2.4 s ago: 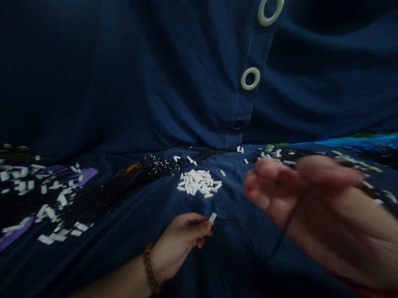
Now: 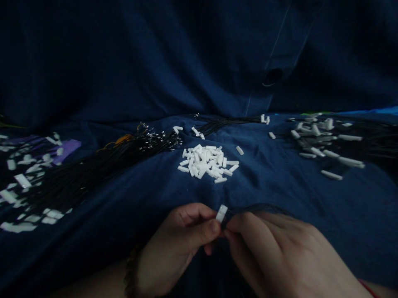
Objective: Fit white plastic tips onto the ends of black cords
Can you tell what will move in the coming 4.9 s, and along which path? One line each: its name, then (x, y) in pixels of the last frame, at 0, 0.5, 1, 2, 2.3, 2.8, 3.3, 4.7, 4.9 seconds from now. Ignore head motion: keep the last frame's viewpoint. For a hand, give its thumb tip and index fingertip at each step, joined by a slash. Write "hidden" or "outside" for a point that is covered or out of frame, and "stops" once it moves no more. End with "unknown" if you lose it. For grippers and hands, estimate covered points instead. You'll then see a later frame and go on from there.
bunch of black cords with white tips: (233, 219) (232, 216) (227, 207) (234, 221) (234, 224) (229, 224) (234, 227) (227, 221) (227, 221)
left hand: (225, 223)/(226, 230) (221, 217)/(224, 223) (206, 197)/(205, 202) (215, 211)/(214, 217) (216, 212)/(215, 218) (210, 205)/(210, 209) (211, 211)/(214, 215) (206, 209)/(211, 209) (208, 211)/(213, 211)
right hand: (233, 234)/(237, 251) (230, 226)/(230, 241) (247, 250)/(243, 258) (245, 266)/outside (254, 268)/(254, 287) unknown

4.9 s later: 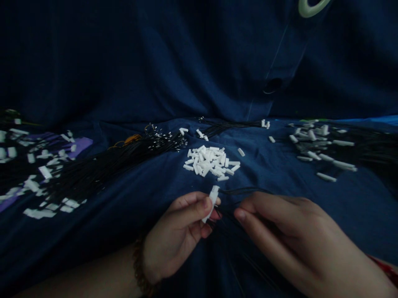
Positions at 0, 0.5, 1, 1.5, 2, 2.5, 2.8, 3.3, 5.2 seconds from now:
bunch of black cords with white tips: (230, 209) (232, 208) (230, 199) (231, 203) (231, 206) (229, 205) (228, 204) (229, 204) (256, 246)
left hand: (214, 201)/(218, 201) (221, 209)/(224, 216) (209, 190)/(212, 192) (212, 192)/(214, 195) (214, 195)/(215, 197) (214, 194)/(213, 197) (213, 192)/(214, 194) (213, 195)/(213, 197) (230, 220)/(230, 223)
right hand: (241, 218)/(249, 236) (237, 220)/(236, 231) (263, 211)/(254, 200) (249, 237)/(246, 253) (262, 251)/(242, 258) unknown

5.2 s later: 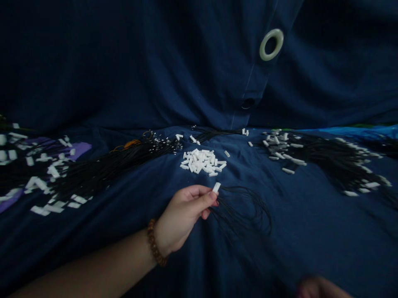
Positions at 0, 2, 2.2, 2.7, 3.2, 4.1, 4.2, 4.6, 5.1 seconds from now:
bunch of black cords with white tips: (236, 209) (230, 202) (228, 199) (227, 198) (227, 199) (227, 196) stops

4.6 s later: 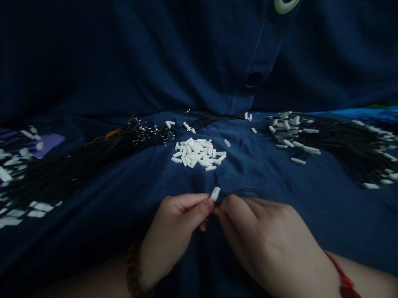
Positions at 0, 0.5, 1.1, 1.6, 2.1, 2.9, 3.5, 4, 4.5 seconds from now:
bunch of black cords with white tips: (228, 200) (227, 200) (228, 195) (227, 196) (234, 197) (234, 209) (233, 212) (230, 208) (228, 196)
left hand: (214, 199)/(221, 209) (212, 193)/(217, 205) (204, 185)/(209, 195) (206, 186)/(211, 192) (219, 202)/(223, 194) (225, 216)/(226, 203) (226, 219)/(226, 208) (217, 202)/(220, 211) (207, 186)/(210, 189)
right hand: (227, 213)/(229, 228) (236, 215)/(239, 218) (266, 223)/(269, 237) (252, 206)/(248, 178) (241, 189)/(240, 199) (233, 201)/(238, 218) (231, 204)/(243, 223) (233, 201)/(235, 209) (252, 242)/(253, 259)

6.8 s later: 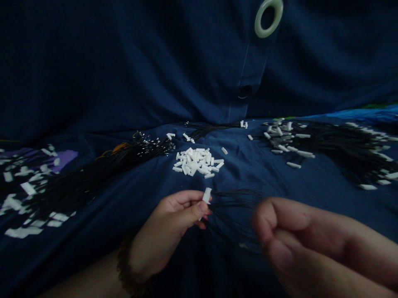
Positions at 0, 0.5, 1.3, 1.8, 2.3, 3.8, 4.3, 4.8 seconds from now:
bunch of black cords with white tips: (228, 212) (226, 214) (226, 213) (227, 214) (227, 220) (219, 198) (217, 198) (216, 200)
left hand: (213, 205)/(216, 203) (212, 211)/(217, 213) (214, 212)/(220, 215) (218, 212)/(223, 218) (221, 220)/(222, 211) (195, 185)/(196, 191) (196, 188)/(196, 189) (197, 188)/(198, 191)
right hand: (262, 245)/(249, 256) (235, 226)/(235, 236) (234, 225)/(238, 242) (225, 226)/(230, 242) (222, 206)/(215, 209) unknown

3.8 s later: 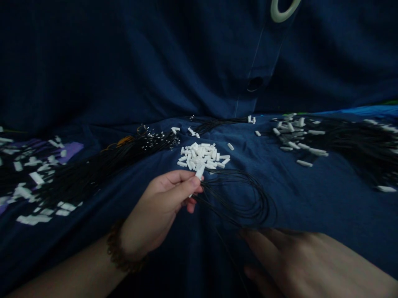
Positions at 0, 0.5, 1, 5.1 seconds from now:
bunch of black cords with white tips: (228, 194) (225, 194) (224, 196) (217, 191)
left hand: (202, 180)/(203, 186) (203, 183)/(202, 184) (204, 183)/(204, 186) (204, 191)/(208, 194)

